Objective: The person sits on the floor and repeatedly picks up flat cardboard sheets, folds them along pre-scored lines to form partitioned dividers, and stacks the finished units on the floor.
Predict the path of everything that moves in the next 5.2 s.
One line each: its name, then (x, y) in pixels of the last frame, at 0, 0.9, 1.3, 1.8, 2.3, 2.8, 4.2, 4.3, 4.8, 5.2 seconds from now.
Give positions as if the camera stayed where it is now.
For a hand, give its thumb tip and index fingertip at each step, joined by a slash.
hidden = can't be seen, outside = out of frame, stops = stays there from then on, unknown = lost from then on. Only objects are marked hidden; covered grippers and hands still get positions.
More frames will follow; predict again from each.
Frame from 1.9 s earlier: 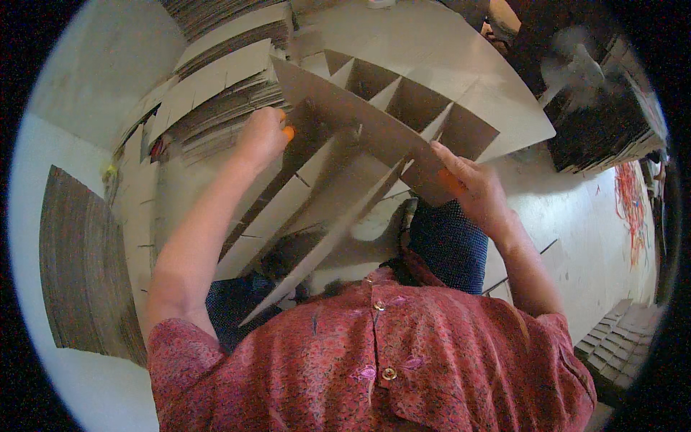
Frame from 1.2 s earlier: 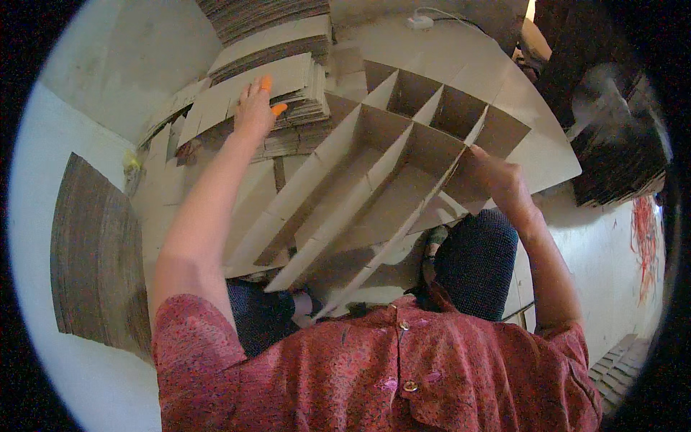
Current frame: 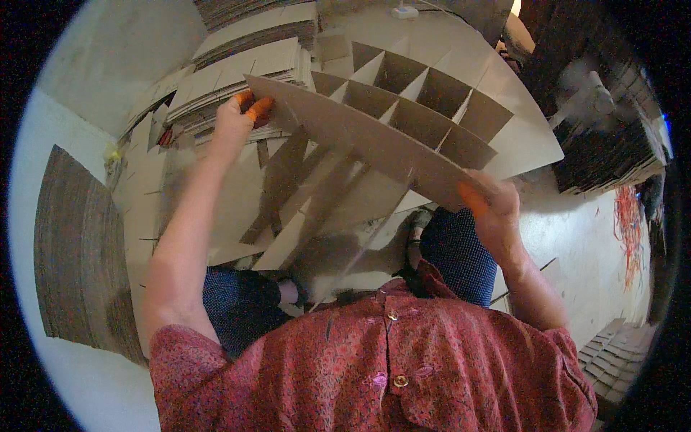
cardboard divider grid: (378, 135) (393, 134) (379, 131) (380, 126) (377, 125) (379, 114) (336, 147) (336, 147) (336, 147) (353, 147)
short slotted cardboard strip: (362, 138) (372, 148) (367, 135) (354, 132) (346, 124) (357, 126) (331, 140) (326, 143) (326, 143) (350, 152)
short slotted cardboard strip: (232, 71) (232, 71) (232, 71) (232, 71) (232, 71) (223, 83) (313, 145) (320, 157) (325, 179) (332, 179)
left hand: (268, 100)/(264, 95) (375, 206)/(367, 202) (324, 166)/(308, 151) (332, 178)/(325, 169) (290, 143)/(282, 137) (258, 87)/(251, 75) (233, 111)/(229, 98) (241, 124)/(240, 117) (225, 167)/(227, 153) (271, 172)/(273, 160)
right hand: (461, 186)/(456, 178) (450, 193)/(442, 164) (411, 150)/(402, 105) (399, 150)/(373, 120) (401, 148)/(376, 116) (397, 139)/(376, 113) (414, 180)/(412, 175) (406, 190)/(406, 188) (438, 170)/(458, 136) (367, 205)/(371, 160)

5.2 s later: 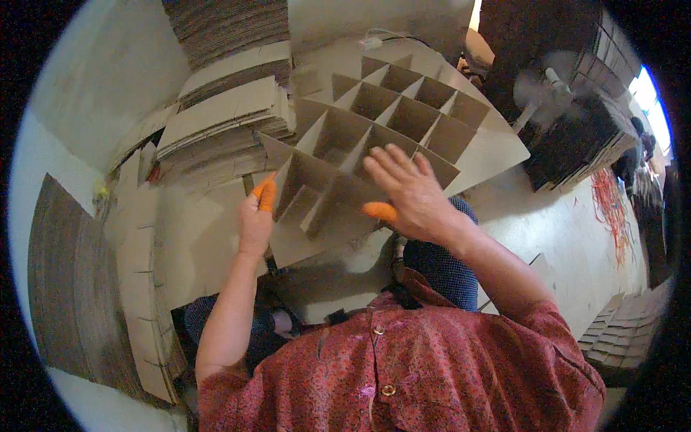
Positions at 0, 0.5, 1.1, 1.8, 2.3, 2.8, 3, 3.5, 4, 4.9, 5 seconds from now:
cardboard divider grid: (373, 135) (389, 137) (435, 191) (605, 279) (564, 310) (556, 317) stops
short slotted cardboard strip: (335, 192) (350, 195) hidden hidden hidden hidden hidden hidden hidden hidden hidden
short slotted cardboard strip: (216, 111) (216, 111) (216, 111) (216, 111) (216, 111) (216, 111) (216, 111) (216, 111) (237, 105) (309, 199) (315, 202)
left hand: (276, 185)/(276, 175) (302, 175)/(300, 164) (355, 213)/(355, 191) (341, 229)/(331, 208) (332, 231)/(323, 210) (335, 233)/(326, 212) (329, 235)/(322, 214) (254, 150)/(235, 125) (259, 115)/(257, 113) (343, 253)/(337, 226) (345, 246)/(339, 218)
right hand: (376, 207)/(375, 164) (383, 144)/(403, 125) (402, 173)/(403, 155) (554, 312)/(566, 301) (514, 325)/(522, 321) (480, 292)/(482, 293) (469, 235)/(473, 227) (379, 227)/(376, 222) (378, 231)/(378, 231) (359, 212)/(371, 226) (359, 215)/(371, 228)

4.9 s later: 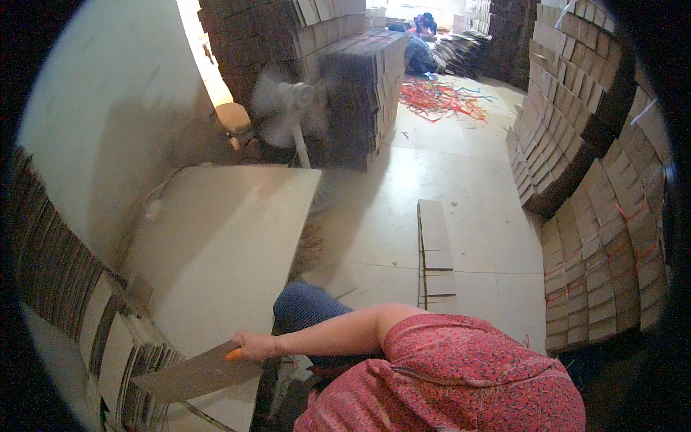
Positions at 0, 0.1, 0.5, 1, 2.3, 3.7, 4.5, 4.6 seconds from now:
short slotted cardboard strip: (197, 375) (200, 375) (202, 375) (186, 368) (197, 407) (200, 396) (181, 399) (183, 388)
long slotted cardboard strip: hidden hidden hidden outside (295, 397) stops
long slotted cardboard strip: hidden hidden hidden hidden outside outside (257, 416) (257, 416)
left hand: (246, 385)/(231, 371) (241, 382)/(225, 367) (193, 373)/(163, 353) outside (207, 428)/(188, 428) outside (169, 419)/(169, 422) (184, 405)/(185, 408)
right hand: (226, 357)/(242, 355) (226, 361)/(242, 359) (233, 364)/(246, 358) (248, 356)/(245, 352) (223, 392)/(197, 367) (223, 370)/(199, 367) (231, 369)/(204, 370) (233, 364)/(206, 363)

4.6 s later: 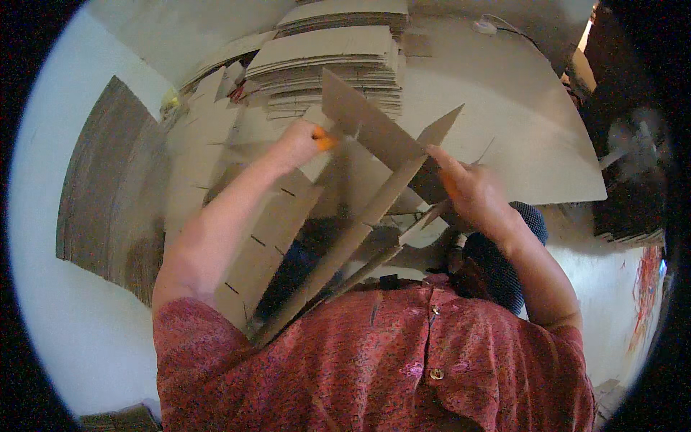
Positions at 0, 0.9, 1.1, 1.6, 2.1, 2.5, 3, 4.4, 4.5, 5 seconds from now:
short slotted cardboard strip: (389, 136) (429, 131) (440, 122) (492, 91) hidden hidden hidden (536, 118) stops
long slotted cardboard strip: (389, 251) (389, 251) (413, 227) (472, 188) stops
long slotted cardboard strip: (362, 227) (362, 227) (387, 201) (430, 163) stops
long slotted cardboard strip: (275, 221) (317, 200) (336, 176) (403, 135) (391, 136) (381, 138) (384, 134) (431, 132) (424, 136) (436, 141)
short slotted cardboard strip: (318, 45) (318, 45) (318, 45) (320, 41) (486, 59) (509, 79) (498, 97) (492, 120) (492, 120) (495, 126)
left hand: (328, 144)/(320, 146) (375, 119)/(367, 118) (382, 90)/(373, 96) (344, 50)/(344, 43) (434, 123)/(437, 100) (376, 140)/(373, 135) (366, 135)/(364, 130) (469, 142)/(455, 126) (452, 133)/(438, 120) (449, 116)/(434, 103)
right hand: (446, 179)/(431, 151) (469, 162)/(453, 134) (478, 144)/(467, 124) (507, 89)/(507, 71) (541, 114)/(537, 105) (564, 156)/(561, 145) (556, 158)/(553, 149) (531, 186)/(540, 164) (532, 186)/(544, 153) (534, 191)/(532, 155)

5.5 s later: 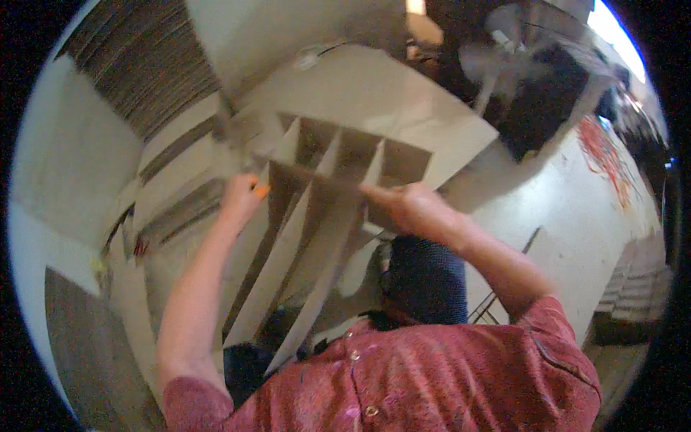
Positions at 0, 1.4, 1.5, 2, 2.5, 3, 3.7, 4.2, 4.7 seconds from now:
short slotted cardboard strip: (351, 149) (349, 126) stops
long slotted cardboard strip: (335, 265) (345, 251) stops
long slotted cardboard strip: (283, 248) (292, 234) stops
short slotted cardboard strip: (324, 189) (332, 169) stops
long slotted cardboard strip: hidden (186, 304) (184, 300) (179, 306) (180, 307) (181, 310) (177, 304) (165, 335) (186, 340)
left hand: (263, 189)/(254, 190) (209, 313)/(196, 300) (214, 309)/(197, 297) (212, 304)/(190, 292) (210, 313)/(194, 299) (207, 310)/(196, 297) (208, 304)/(195, 295) (202, 304)/(192, 298) (200, 180)/(187, 161)

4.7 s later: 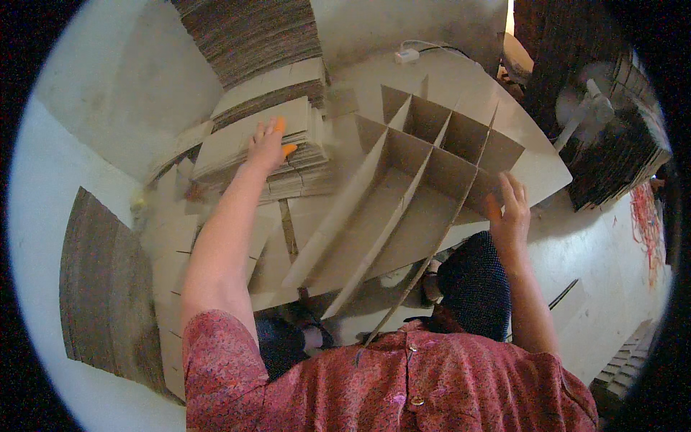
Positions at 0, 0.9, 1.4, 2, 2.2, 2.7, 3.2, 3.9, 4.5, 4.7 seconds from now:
long slotted cardboard strip: (448, 232) (448, 232) (448, 232) (448, 232) (448, 232) (435, 240) (432, 262) (417, 261) stops
short slotted cardboard strip: (248, 135) (427, 141) (417, 172) (418, 189) (431, 195) (428, 190) (421, 201) (415, 177) stops
short slotted cardboard strip: hidden (264, 154) (264, 154) (264, 154) (264, 154) (264, 154) (264, 154) (258, 147) (379, 211) (374, 215)
left hand: (290, 144)/(281, 122) (355, 155)/(335, 119) (331, 124)/(321, 112) (332, 150)/(319, 142) (416, 210)/(399, 202) (415, 241)/(407, 236) (414, 238)/(408, 231) (277, 133)/(275, 129) (302, 140)/(289, 121) (305, 145)/(300, 132)
right hand: (494, 196)/(500, 174) (514, 179)/(506, 170) (490, 212)/(486, 207) (486, 214)/(484, 210) (481, 218)/(478, 212) (484, 218)/(482, 211) (477, 226)/(475, 219) (491, 199)/(501, 177) (476, 230)/(473, 219) (467, 247)/(467, 235)

